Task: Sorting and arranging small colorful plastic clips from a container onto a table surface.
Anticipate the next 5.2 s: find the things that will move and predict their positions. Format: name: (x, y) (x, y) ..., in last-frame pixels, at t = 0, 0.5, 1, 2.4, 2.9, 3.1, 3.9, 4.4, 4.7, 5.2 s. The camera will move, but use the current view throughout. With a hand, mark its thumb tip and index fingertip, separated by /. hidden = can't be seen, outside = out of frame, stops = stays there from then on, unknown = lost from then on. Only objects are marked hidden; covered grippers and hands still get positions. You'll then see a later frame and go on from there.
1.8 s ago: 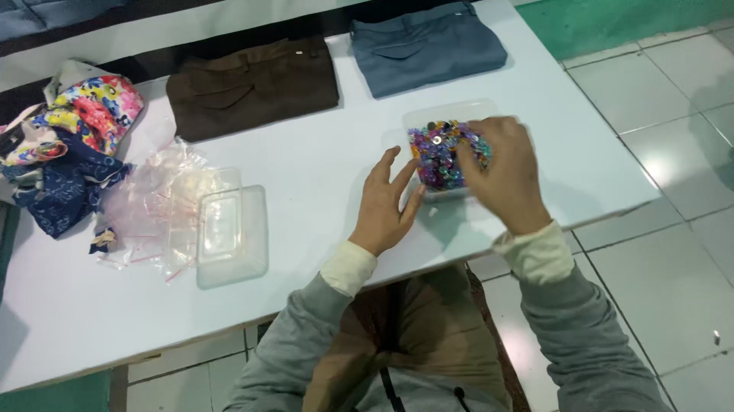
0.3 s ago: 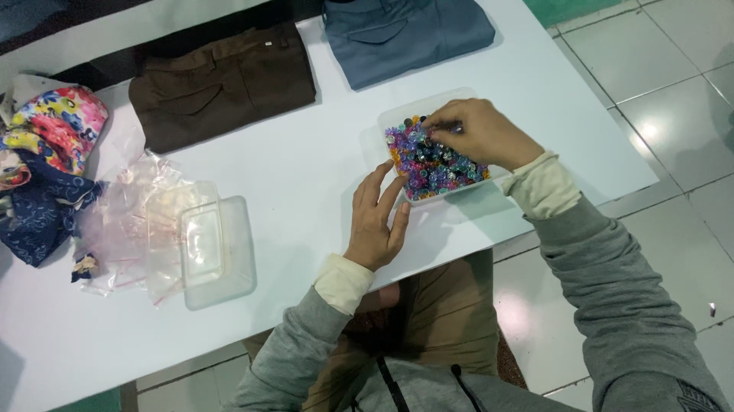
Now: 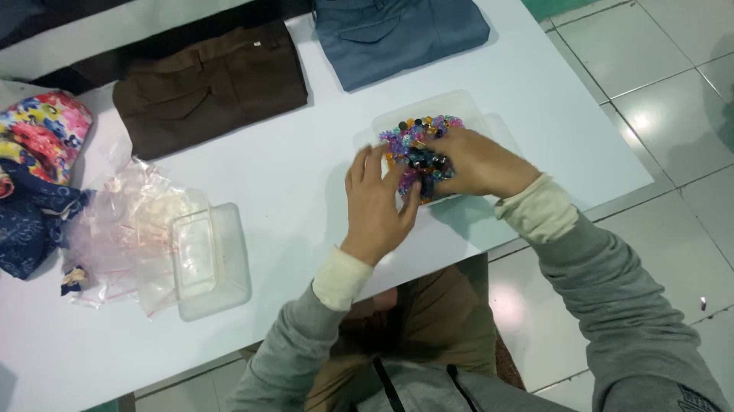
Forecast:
left hand: (416, 184)/(404, 169) (405, 174)/(397, 157) (390, 151)/(389, 137) (403, 138)/(404, 119) (410, 135)/(413, 126) (409, 139)/(408, 128) (403, 142)/(406, 128) (412, 132)/(413, 124) (411, 136)/(410, 126) (406, 135)/(409, 129)
right hand: (425, 192)/(428, 154) (439, 147)/(427, 123) (435, 148)/(424, 133) (418, 130)/(413, 111) (427, 128)/(415, 106) (428, 131)/(416, 115) (420, 134)/(412, 125) (415, 131)/(409, 111) (417, 134)/(403, 111) (434, 159)/(427, 159)

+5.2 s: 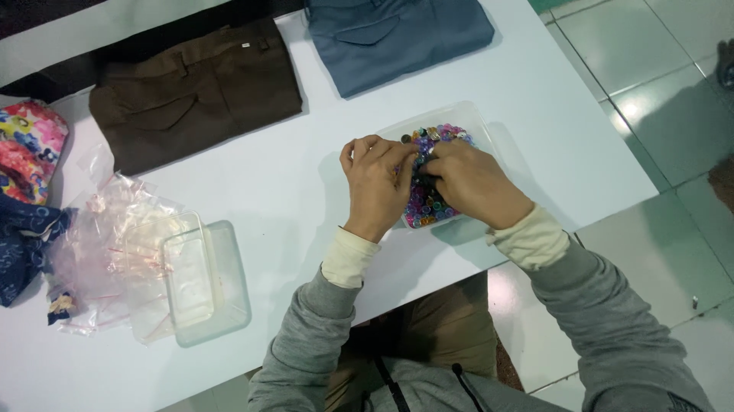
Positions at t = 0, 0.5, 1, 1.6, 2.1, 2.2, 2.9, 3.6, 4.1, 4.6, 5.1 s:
translucent purple button: hidden hidden (388, 158) (291, 177) (282, 169) (282, 169) stops
translucent purple button: hidden hidden (396, 159) (307, 176) (291, 165) (291, 164) (290, 168) (296, 168) stops
left hand: (411, 157)/(414, 150) (414, 153)/(419, 145) (385, 158)/(388, 151) (285, 182)/(287, 178) (281, 173)/(279, 174) (277, 173)/(277, 172) (283, 177)/(278, 171) (327, 205)/(316, 188) (403, 190)/(409, 174) (417, 179)/(420, 165) (427, 169)/(429, 150)
right hand: (439, 179)/(432, 178) (425, 158)/(422, 143) (399, 162)/(393, 151) (306, 181)/(300, 176) (291, 167)/(289, 165) (291, 168)/(288, 164) (292, 172)/(286, 167) (366, 240)/(350, 226) (409, 192)/(412, 181) (443, 168)/(433, 156) (445, 175)/(425, 152)

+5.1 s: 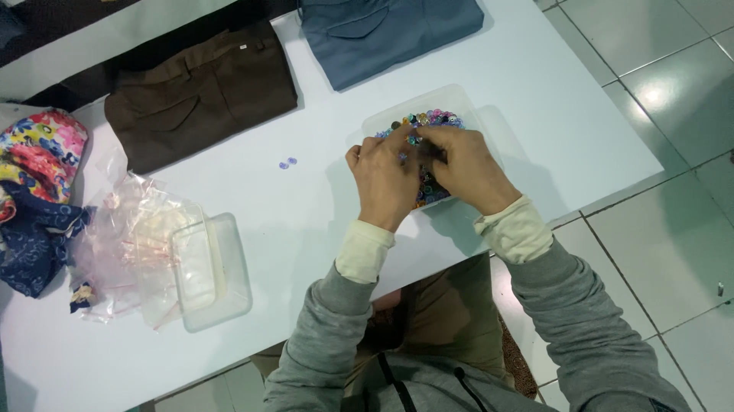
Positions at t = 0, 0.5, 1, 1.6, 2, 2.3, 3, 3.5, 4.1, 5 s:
translucent purple button: hidden hidden hidden hidden (406, 136) (367, 151) (279, 180) (277, 174) (278, 173) (290, 171)
translucent purple button: hidden hidden hidden hidden (417, 134) (386, 155) (296, 175) (285, 170) (284, 169) (296, 168)
left hand: (411, 152)/(412, 133) (407, 154)/(411, 142) (449, 127)/(450, 122) (424, 143)/(430, 140) (400, 140)/(409, 132) (362, 158)/(369, 145) (281, 184)/(279, 181) (282, 181)/(280, 175) (281, 179)/(279, 175) (328, 198)/(327, 187)
right hand: (430, 157)/(409, 136) (437, 133)/(425, 123) (458, 132)/(454, 101) (447, 144)/(437, 141) (429, 133)/(423, 127) (394, 156)/(386, 140) (301, 178)/(297, 170) (294, 176)/(290, 169) (293, 172)/(292, 170) (339, 232)/(331, 216)

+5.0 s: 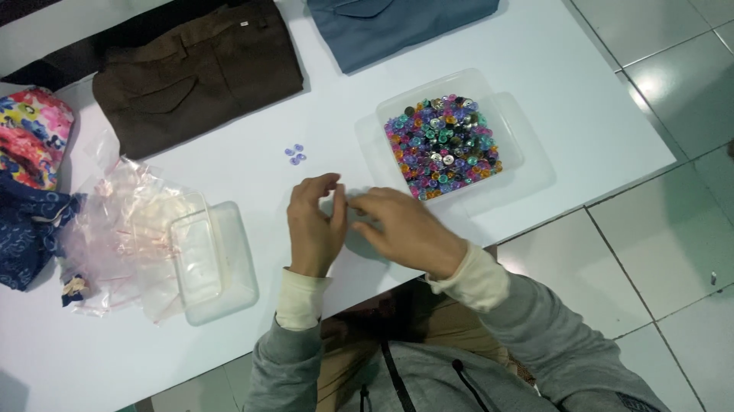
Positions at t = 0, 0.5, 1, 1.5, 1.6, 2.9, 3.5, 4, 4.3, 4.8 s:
left hand: (340, 189)/(339, 178) (441, 137)/(443, 125) (463, 109)/(462, 103) (415, 119)/(421, 115) (417, 120)/(422, 118) (423, 127)/(427, 120) (424, 143)/(428, 140) (419, 154)/(431, 146) (413, 138)/(419, 124) (411, 127)/(423, 113)
right hand: (354, 226)/(345, 209) (458, 126)/(458, 113) (470, 115)/(461, 105) (455, 112)/(449, 108) (451, 115)/(438, 110) (451, 140)/(448, 124) (482, 119)/(455, 114) (463, 140)/(447, 137) (457, 123)/(444, 99) (457, 121)/(448, 109)

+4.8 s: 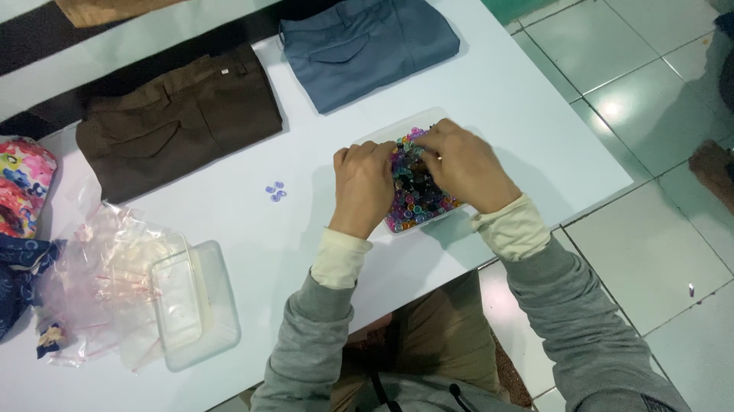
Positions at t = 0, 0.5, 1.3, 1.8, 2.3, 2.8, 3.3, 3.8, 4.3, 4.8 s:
translucent purple button: hidden hidden (366, 165) (272, 217) (275, 202) stops
translucent purple button: hidden hidden (374, 168) (303, 212) (284, 197) stops
left hand: (382, 162)/(393, 149) (380, 162)/(383, 154) (362, 176)/(363, 164) (266, 228)/(265, 220) (268, 214)/(269, 209) (267, 214)/(268, 208) (266, 213)/(267, 207) (267, 212)/(264, 207) (289, 222)/(283, 217) (378, 204)/(379, 193)
right hand: (424, 155)/(416, 144) (408, 161)/(401, 155) (371, 175)/(366, 159) (299, 223)/(285, 212) (282, 206)/(274, 190) (285, 199)/(278, 194) (279, 206)/(275, 200) (281, 211)/(279, 199) (304, 231)/(297, 217) (419, 205)/(411, 192)

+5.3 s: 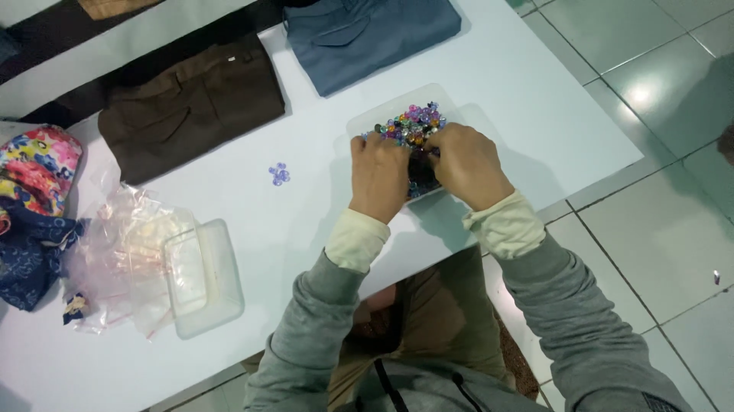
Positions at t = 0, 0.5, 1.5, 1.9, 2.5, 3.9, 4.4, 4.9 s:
translucent purple button: hidden hidden hidden hidden hidden hidden (380, 141) (338, 164)
left hand: (393, 162)/(400, 162) (400, 166)/(399, 162) (370, 159)/(376, 155) (371, 148)/(379, 143) (375, 157)/(380, 153) (367, 157)/(375, 157) (363, 150)/(367, 139) (332, 172)/(334, 165)
right hand: (435, 158)/(430, 154) (424, 139)/(422, 136) (407, 143)/(400, 136) (417, 133)/(418, 132) (406, 149)/(401, 148) (395, 149)/(393, 146) (388, 147)/(372, 129) (341, 170)/(329, 148)

